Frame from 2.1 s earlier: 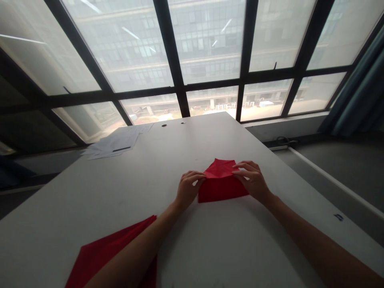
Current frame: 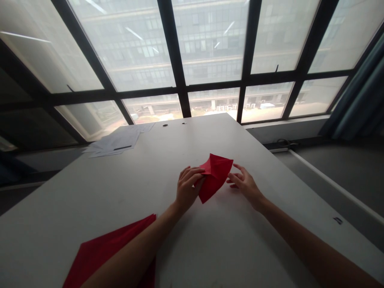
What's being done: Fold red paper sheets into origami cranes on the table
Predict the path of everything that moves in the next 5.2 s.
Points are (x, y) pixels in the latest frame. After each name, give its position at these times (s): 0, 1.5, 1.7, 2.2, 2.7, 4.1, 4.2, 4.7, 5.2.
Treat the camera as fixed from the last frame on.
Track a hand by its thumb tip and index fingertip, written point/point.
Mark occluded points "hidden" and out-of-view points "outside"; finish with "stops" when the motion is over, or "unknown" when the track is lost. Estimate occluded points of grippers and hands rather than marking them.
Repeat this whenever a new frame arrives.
folded red origami paper: (214, 176) (217, 189) (218, 193) stops
left hand: (204, 178)/(207, 178) (207, 180)/(208, 180) (210, 183)/(210, 182) (212, 183)/(205, 177) (211, 181)/(214, 179) (215, 196)/(218, 179) (215, 196)/(217, 179) (212, 187)/(208, 173) (216, 196)/(219, 181)
right hand: (229, 174)/(232, 164) (228, 178)/(231, 162) (225, 184)/(225, 166) (228, 180)/(223, 170) (226, 182)/(225, 172) (222, 196)/(216, 182) (221, 196)/(217, 182) (221, 196)/(218, 181) (226, 191)/(227, 177)

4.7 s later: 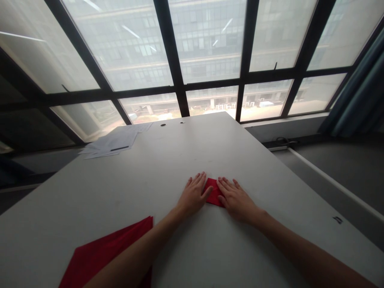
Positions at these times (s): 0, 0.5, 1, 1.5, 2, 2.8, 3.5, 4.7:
left hand: (210, 188)/(207, 174) (215, 197)/(218, 181) (215, 197)/(216, 179) (214, 197)/(222, 186) (214, 198)/(222, 187) (212, 194)/(219, 185) (212, 194)/(221, 188) (216, 198)/(220, 182)
right hand: (219, 196)/(216, 182) (225, 191)/(226, 177) (222, 194)/(218, 180) (222, 193)/(218, 179) (229, 186)/(220, 179) (225, 188)/(220, 187) (223, 192)/(216, 182) (223, 192)/(218, 179)

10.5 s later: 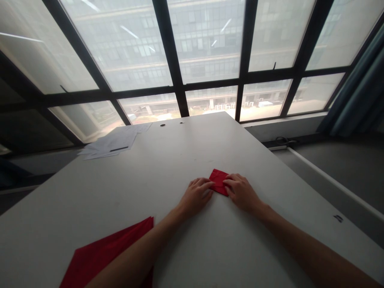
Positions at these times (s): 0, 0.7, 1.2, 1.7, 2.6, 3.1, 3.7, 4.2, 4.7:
folded red origami paper: (219, 182) (219, 184) (218, 185) (218, 185) (216, 184) (217, 186) (213, 194) (213, 201) (212, 200)
left hand: (212, 191)/(217, 185) (215, 196)/(217, 189) (213, 192)/(216, 191) (209, 189)/(215, 188) (200, 188)/(213, 185) (201, 182)/(205, 178) (209, 190)/(210, 186) (214, 193)/(217, 186) (210, 195)/(218, 187)
right hand: (227, 185)/(222, 182) (233, 186)/(223, 185) (230, 193)/(221, 190) (227, 183)/(222, 183) (224, 190)/(217, 188) (220, 196)/(215, 191) (219, 197)/(214, 197) (222, 192)/(219, 193) (222, 189)/(215, 184)

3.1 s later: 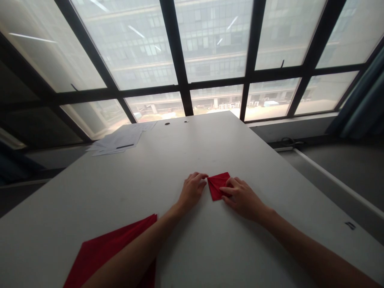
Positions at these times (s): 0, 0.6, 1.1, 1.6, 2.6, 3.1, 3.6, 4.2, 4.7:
folded red origami paper: (220, 186) (216, 194) (216, 201) stops
left hand: (204, 182)/(208, 178) (212, 190)/(213, 186) (217, 193)/(220, 186) (213, 195)/(221, 187) (214, 196)/(221, 191) (214, 193)/(221, 189) (210, 202)/(218, 187) (210, 196)/(217, 187) (199, 206)/(210, 198)
right hand: (223, 196)/(218, 191) (222, 197)/(218, 197) (225, 192)/(222, 193) (226, 190)/(218, 184) (223, 188)/(219, 182) (223, 190)/(216, 183) stops

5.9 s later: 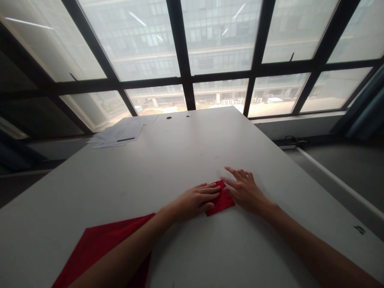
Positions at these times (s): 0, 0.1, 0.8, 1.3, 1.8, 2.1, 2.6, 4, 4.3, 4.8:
left hand: (215, 206)/(225, 193) (215, 206)/(226, 194) (216, 204)/(224, 196) (217, 205)/(223, 194) (216, 203)/(225, 192) (216, 203)/(223, 195) (216, 204)/(224, 195) (216, 203)/(224, 193) (217, 208)/(225, 194) (213, 197)/(215, 194)
right hand: (226, 188)/(221, 181) (226, 188)/(221, 183) (231, 191)/(231, 190) (225, 196)/(223, 196) (226, 188)/(220, 191) (223, 189)/(216, 184) (222, 191)/(216, 183) (227, 199)/(219, 183) (225, 204)/(220, 185) (233, 184)/(229, 182)

